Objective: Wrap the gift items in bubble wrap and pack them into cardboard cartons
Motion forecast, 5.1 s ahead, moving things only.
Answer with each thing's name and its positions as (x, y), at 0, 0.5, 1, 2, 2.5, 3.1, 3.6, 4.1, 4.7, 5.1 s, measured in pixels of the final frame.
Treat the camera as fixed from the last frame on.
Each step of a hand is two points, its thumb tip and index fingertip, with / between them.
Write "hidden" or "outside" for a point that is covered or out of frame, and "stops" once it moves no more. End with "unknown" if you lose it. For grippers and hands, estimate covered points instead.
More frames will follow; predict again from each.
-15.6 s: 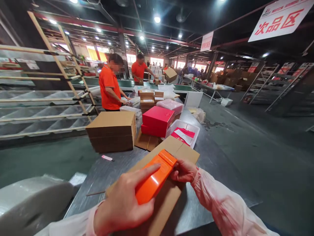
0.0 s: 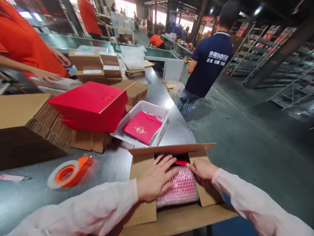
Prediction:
bubble-wrapped red gift box: (177, 186) (178, 187) (174, 186) (168, 178) (166, 177) (170, 176) (171, 178) (168, 181) (175, 177) (174, 182)
flat red gift bag: (181, 163) (182, 166) (182, 166) (182, 166) (182, 166) (182, 166) (174, 157) (175, 160) (171, 155) hidden
left hand: (173, 189)/(176, 172) (174, 193)/(178, 167) (173, 191)/(178, 169) (166, 200)/(173, 168) (165, 183)/(173, 154) (174, 185)/(172, 161) (169, 161)/(166, 160) (155, 168)/(152, 168) (166, 177)/(166, 174) unknown
right hand: (184, 163)/(198, 179) (197, 235)/(202, 220) outside/(191, 208) (220, 169)/(211, 160) (216, 169)/(206, 156) (209, 165)/(210, 165) (211, 164)/(211, 168) (192, 168)/(193, 163) (211, 191)/(198, 160) (210, 177)/(195, 164)

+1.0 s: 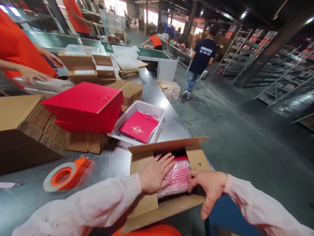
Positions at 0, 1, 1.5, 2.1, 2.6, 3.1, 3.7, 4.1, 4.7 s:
brown cardboard carton: (169, 182) (176, 176) (175, 176) (176, 175) (174, 177) (174, 179) (173, 181) (173, 181) (177, 182)
bubble-wrapped red gift box: (173, 178) (167, 172) (165, 171) (168, 170) (170, 171) (167, 174) (173, 170) (172, 175) (171, 181)
flat red gift bag: (180, 159) (180, 159) (180, 159) (180, 159) (172, 150) (173, 153) (168, 150) hidden hidden
left hand: (172, 182)/(175, 163) (165, 192)/(171, 162) (164, 176)/(171, 150) (172, 178)/(170, 156) (167, 156)/(164, 156) (155, 163)/(151, 163) (165, 170)/(165, 168) unknown
right hand: (201, 223)/(189, 195) (213, 159)/(205, 152) (209, 160)/(201, 150) (203, 157)/(205, 157) (205, 156)/(206, 160) (188, 161)/(189, 156) (206, 179)/(194, 154) (204, 167)/(191, 157) (197, 186)/(187, 186)

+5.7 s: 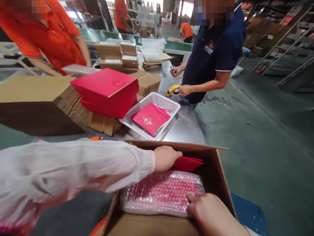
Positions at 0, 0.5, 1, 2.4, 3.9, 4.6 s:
brown cardboard carton: (169, 193) (169, 193) (169, 193) (162, 196) (164, 203) (161, 197)
bubble-wrapped red gift box: (163, 193) (164, 191) (170, 175) (172, 177) (172, 190) (172, 180)
flat red gift bag: (181, 163) hidden hidden (169, 161) stops
right hand: (195, 206)/(196, 218) (198, 204)/(191, 206) (193, 203)/(184, 169) outside/(191, 200) (196, 224)/(193, 209) outside/(185, 213)

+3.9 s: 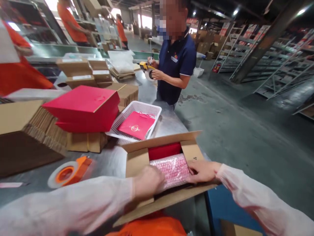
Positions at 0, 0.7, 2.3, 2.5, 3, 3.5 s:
brown cardboard carton: (166, 176) (162, 172) (164, 167) (164, 164) (161, 156) (164, 158)
bubble-wrapped red gift box: (170, 171) (168, 164) (164, 159) hidden hidden hidden
left hand: (161, 179)/(154, 183) (162, 184)/(169, 178) (169, 140)/(170, 136) (166, 155)/(169, 143) (157, 163)/(150, 146) (160, 184)/(148, 154)
right hand: (192, 184)/(188, 178) (172, 201)/(183, 181) (176, 152)/(172, 147) (171, 148)/(166, 142) (150, 148)/(150, 140) (150, 174)/(148, 157)

